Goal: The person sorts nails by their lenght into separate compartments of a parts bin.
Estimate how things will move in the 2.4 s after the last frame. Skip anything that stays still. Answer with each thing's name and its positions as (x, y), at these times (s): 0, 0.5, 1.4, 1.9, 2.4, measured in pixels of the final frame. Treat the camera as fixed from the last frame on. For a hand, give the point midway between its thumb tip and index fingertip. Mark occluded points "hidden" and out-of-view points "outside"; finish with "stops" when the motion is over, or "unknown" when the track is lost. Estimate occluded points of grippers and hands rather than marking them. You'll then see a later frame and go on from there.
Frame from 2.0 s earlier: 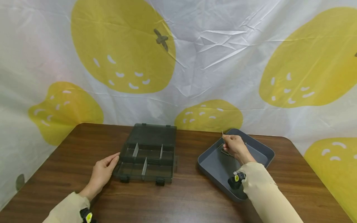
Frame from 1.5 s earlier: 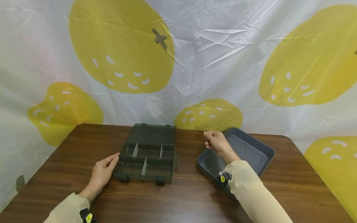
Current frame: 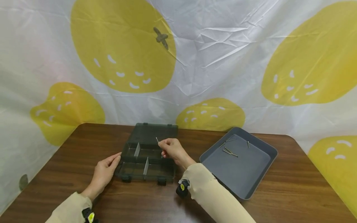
long metal nail: (157, 141) (154, 145) (152, 148) (152, 152) (154, 152)
right hand: (162, 142) (159, 146) stops

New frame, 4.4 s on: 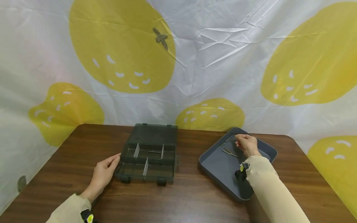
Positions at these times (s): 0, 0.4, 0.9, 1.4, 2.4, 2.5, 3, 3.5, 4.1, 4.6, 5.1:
right hand: (234, 135) (233, 136) (234, 137) (234, 138) (233, 139) (233, 139) (233, 140) (233, 141) (234, 143) stops

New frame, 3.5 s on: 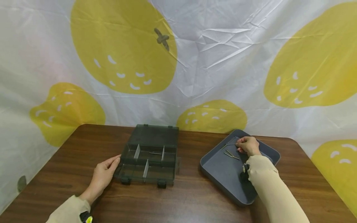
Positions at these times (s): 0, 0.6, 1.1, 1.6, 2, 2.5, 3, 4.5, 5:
long metal nail: (231, 145) (232, 146) (231, 146) (232, 146) (232, 146) (234, 144) (237, 140) (196, 132) (171, 136)
right hand: (235, 143) (236, 145) (236, 147) (236, 147) (236, 147) (238, 147) (239, 143) (200, 135) (179, 139)

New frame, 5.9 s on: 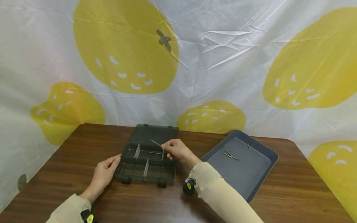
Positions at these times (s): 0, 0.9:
long metal nail: (157, 143) (149, 149)

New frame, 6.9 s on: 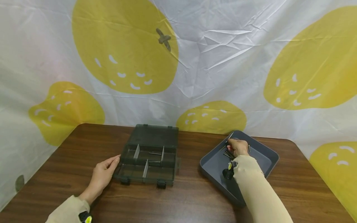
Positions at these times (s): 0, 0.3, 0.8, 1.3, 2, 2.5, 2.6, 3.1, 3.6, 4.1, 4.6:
long metal nail: (229, 138) (229, 138) (230, 139) (233, 138) (229, 129) (213, 125) (208, 125) (185, 130) (167, 138) (159, 145) (156, 148)
right hand: (227, 139) (227, 139) (229, 139) (229, 139) (226, 132) (211, 127) (207, 128) (185, 132) (170, 139) (162, 147) (161, 151)

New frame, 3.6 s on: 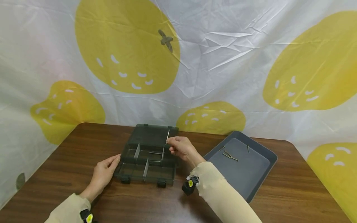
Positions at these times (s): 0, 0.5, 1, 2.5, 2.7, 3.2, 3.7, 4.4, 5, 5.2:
long metal nail: (167, 138) (159, 145) (157, 148) (154, 157) stops
right hand: (170, 139) (163, 146) (161, 150) (161, 151) (163, 148) (182, 143) (218, 141) (235, 150) (234, 155) (234, 156)

